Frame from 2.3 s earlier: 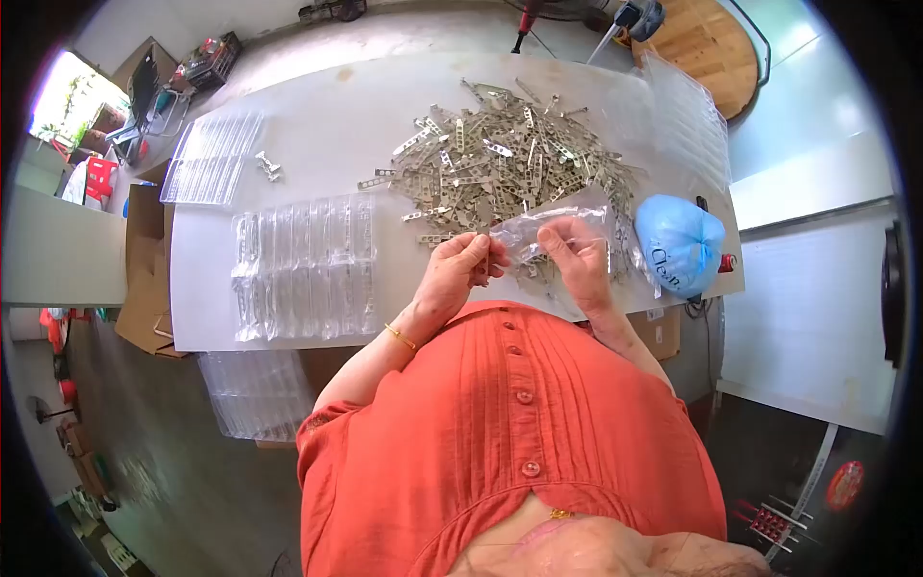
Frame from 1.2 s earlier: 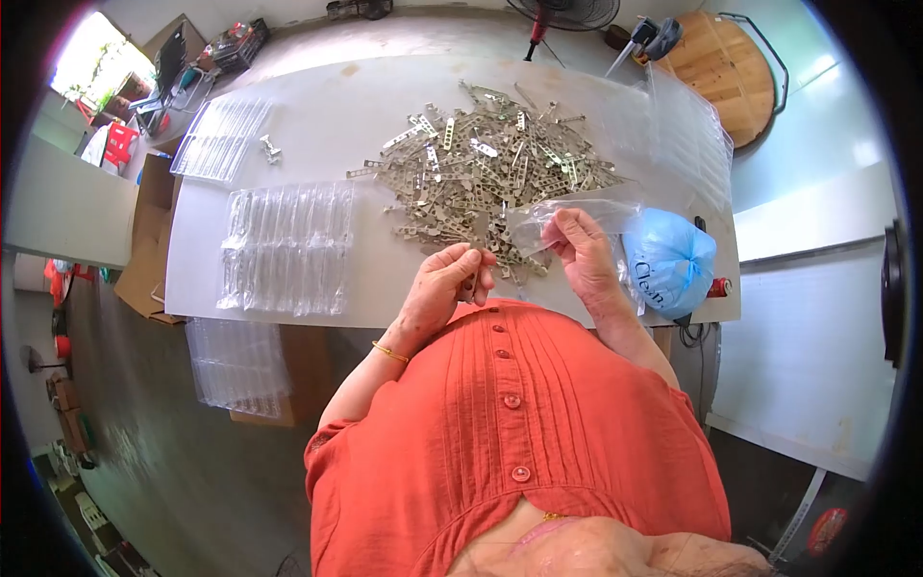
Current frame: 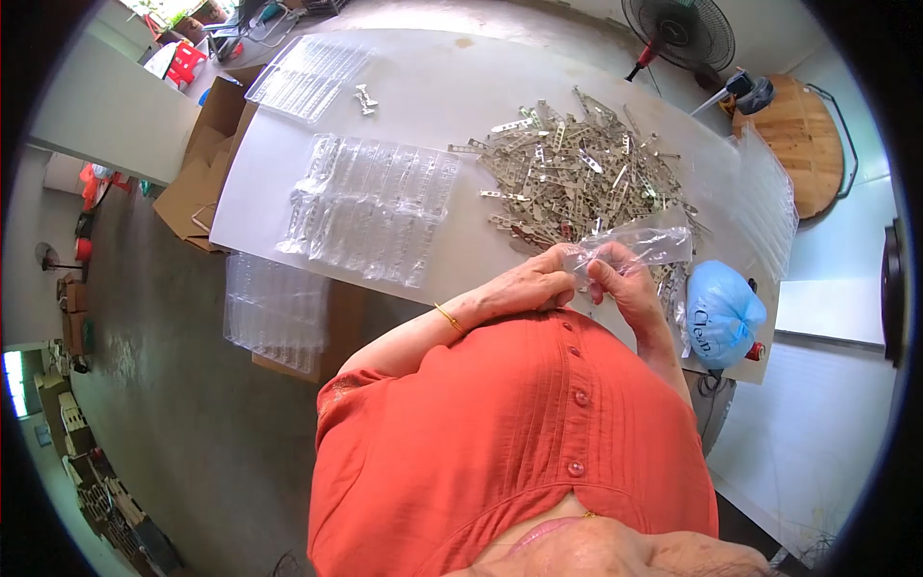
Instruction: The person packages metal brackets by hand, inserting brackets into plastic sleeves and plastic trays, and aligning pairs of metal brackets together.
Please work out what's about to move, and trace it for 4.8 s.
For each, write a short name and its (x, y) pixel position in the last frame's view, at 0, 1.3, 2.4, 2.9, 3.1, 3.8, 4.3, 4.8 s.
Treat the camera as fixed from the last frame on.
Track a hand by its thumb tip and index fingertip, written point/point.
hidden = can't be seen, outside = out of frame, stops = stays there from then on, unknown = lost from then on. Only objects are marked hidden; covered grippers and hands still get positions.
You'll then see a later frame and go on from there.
clear plastic sleeve: (632, 244) (651, 285) (596, 248) (597, 256) (618, 270) (648, 288) (661, 276) (644, 265)
pair of perforated metal brackets: (577, 263) (631, 293) (582, 255) (615, 268) (628, 273) (669, 290) hidden hidden
left hand: (578, 281)/(585, 262) (630, 292)/(632, 286) (571, 263)/(569, 264) (580, 268)/(580, 271) (599, 278)/(594, 282) (634, 243)/(633, 240) unknown
right hand: (593, 264)/(592, 265) (621, 317)/(604, 283) (586, 270)/(583, 239) (582, 281)/(582, 253) (614, 277)/(612, 275) (673, 281)/(674, 282) (681, 278)/(679, 286) (629, 262)/(630, 270)

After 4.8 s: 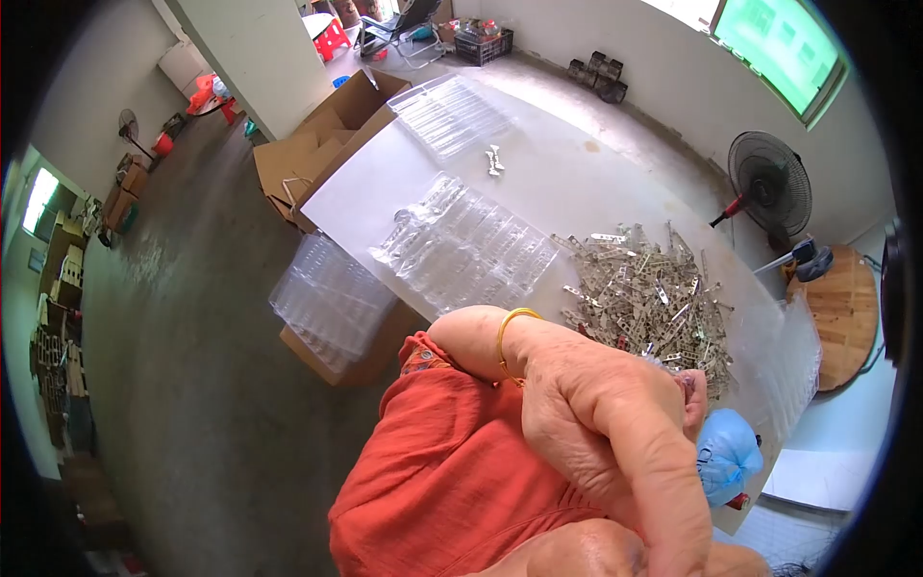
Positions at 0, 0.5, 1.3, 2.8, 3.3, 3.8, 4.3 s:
clear plastic sleeve: (687, 382) (678, 369) (701, 403) (650, 359) (658, 376) (671, 386) (684, 387)
pair of perforated metal brackets: hidden hidden (715, 413) (667, 373) (673, 386) (692, 394) (691, 390)
left hand: (605, 523)/(641, 546) (677, 330)/(680, 328) (689, 393)/(685, 390) (617, 339)/(614, 341) (628, 376)/(633, 368) (638, 351)/(636, 343) (668, 372)/(660, 369)
right hand: (680, 375)/(677, 382) (703, 380)/(699, 386) (719, 419)/(720, 419) (683, 381)/(682, 385) (687, 394)/(685, 397) (709, 402)/(708, 401) (704, 399)/(701, 396)

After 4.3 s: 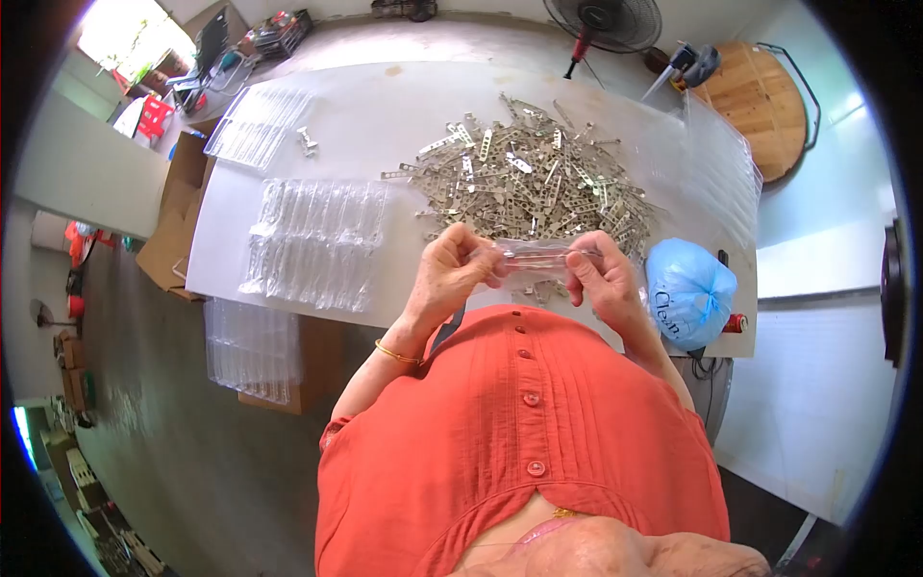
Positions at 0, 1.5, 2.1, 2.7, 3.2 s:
clear plastic sleeve: (537, 257) (392, 223) (272, 200) (279, 194) (282, 196)
pair of perforated metal brackets: (548, 257) (386, 226) (273, 200) (281, 194) (282, 197)
left hand: (501, 252)/(492, 253) (377, 240)/(380, 237) (272, 213)/(272, 214) (285, 208)/(288, 207) (288, 211)/(291, 209)
right hand: (573, 259)/(572, 256) (410, 248)/(417, 210) (474, 272)/(480, 257) (466, 275)/(471, 267) (456, 274)/(461, 267)

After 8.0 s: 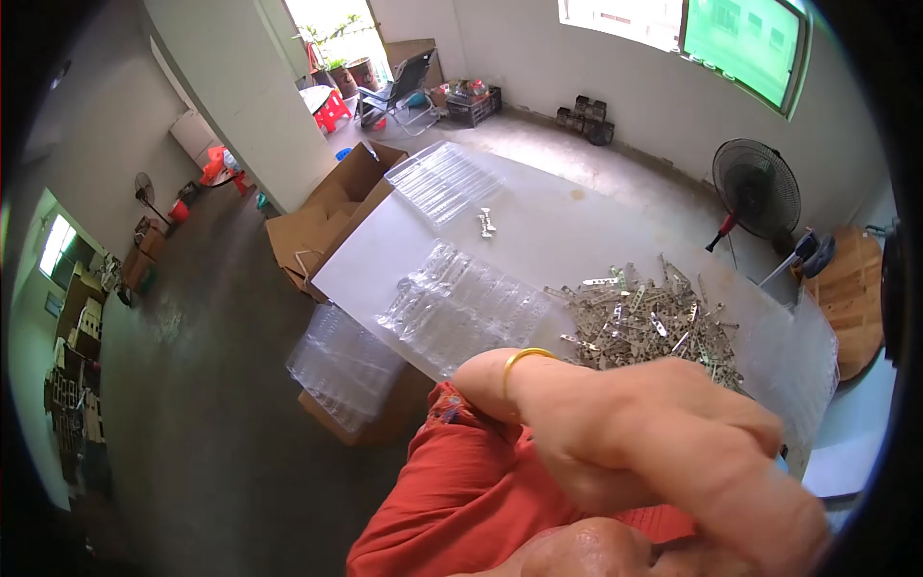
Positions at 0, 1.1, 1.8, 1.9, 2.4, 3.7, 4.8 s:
perforated metal bracket: hidden hidden hidden hidden (653, 379) (649, 405) (659, 416)
left hand: (769, 500)/(754, 497) (574, 479)/(573, 484) (609, 420)/(595, 444) (614, 422)/(599, 444) (588, 404)/(570, 420) (638, 378)/(639, 377) (645, 423)/(643, 427)

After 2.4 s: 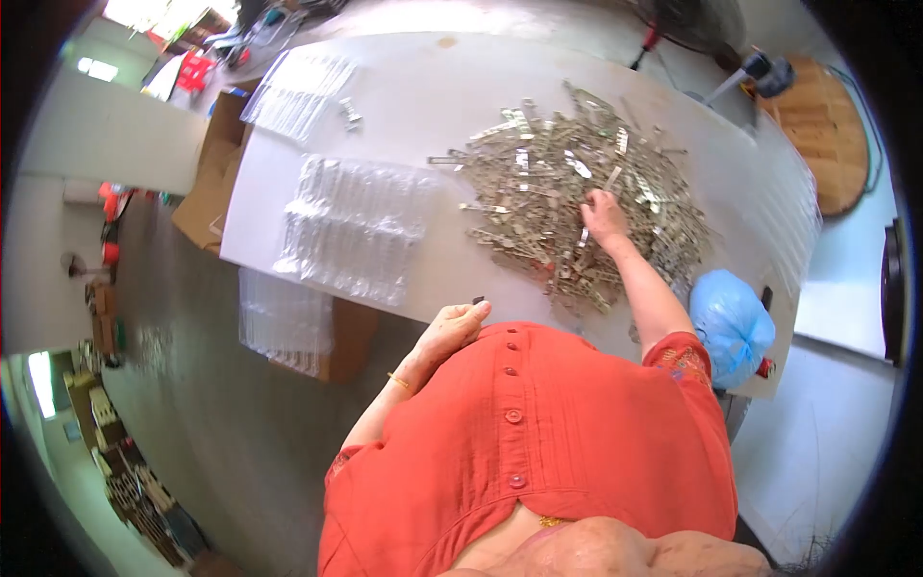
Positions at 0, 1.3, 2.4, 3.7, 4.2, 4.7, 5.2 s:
perforated metal bracket: (586, 232) (556, 300) (575, 311) (543, 287) (581, 311) (554, 313) (501, 298)
left hand: (487, 303)/(470, 328) (528, 272)/(536, 265) (556, 324)/(555, 330) (535, 297)/(542, 292) (581, 319)/(591, 306) (560, 326)/(562, 320) (508, 317)/(509, 313)
right hand: (584, 206)/(591, 198) (579, 316)/(577, 321) (588, 302)/(585, 287) (549, 285)/(552, 288) (590, 310)/(590, 306) (653, 240)/(653, 242) (650, 194)/(655, 190)

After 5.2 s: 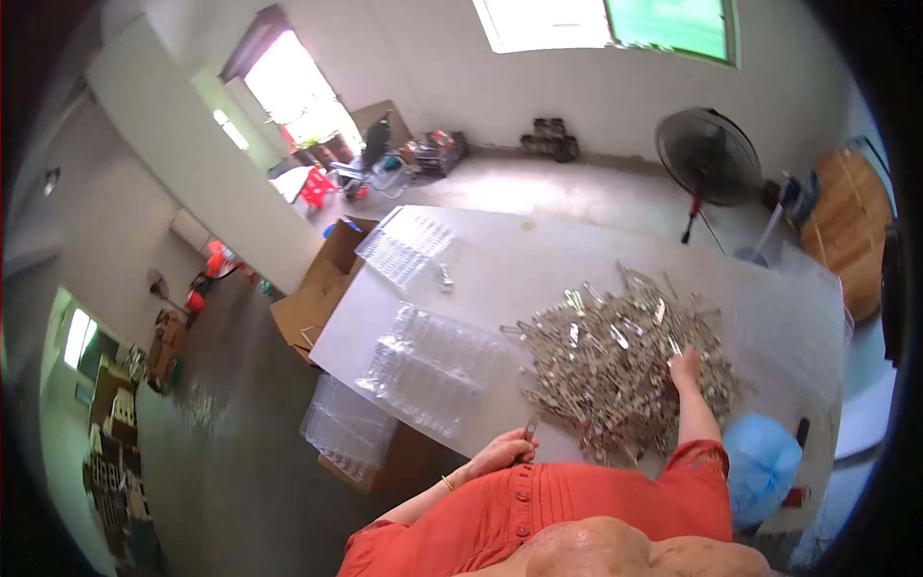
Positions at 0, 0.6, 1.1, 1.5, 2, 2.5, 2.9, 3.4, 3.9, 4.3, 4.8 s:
perforated metal bracket: (529, 431) (494, 412) (537, 425) (559, 454) (564, 457) (545, 436) (527, 388) (540, 402) (572, 425) (600, 439) (582, 430)
perforated metal bracket: hidden hidden (675, 367) (654, 405) (654, 402) (659, 389) (585, 406) (558, 410) (589, 427) (616, 441) (596, 431)
left hand: (532, 446)/(534, 443) (496, 425)/(500, 422) (537, 442)/(541, 438) (561, 463)/(564, 458) (567, 468)/(570, 466) (549, 445)/(551, 443) (536, 399)/(538, 400) (543, 415)/(542, 424) (574, 432)/(576, 441) (602, 446)/(605, 452) (583, 436)/(585, 443)
right hand: (680, 355)/(686, 351) (681, 365)/(685, 364) (674, 389)/(676, 391) (670, 406)/(672, 408) (674, 410)/(680, 405) (668, 392)/(670, 394) (597, 412)/(600, 415) (565, 409)/(568, 411) (584, 431)/(587, 434) (613, 443)/(618, 445) (593, 434)/(599, 436)

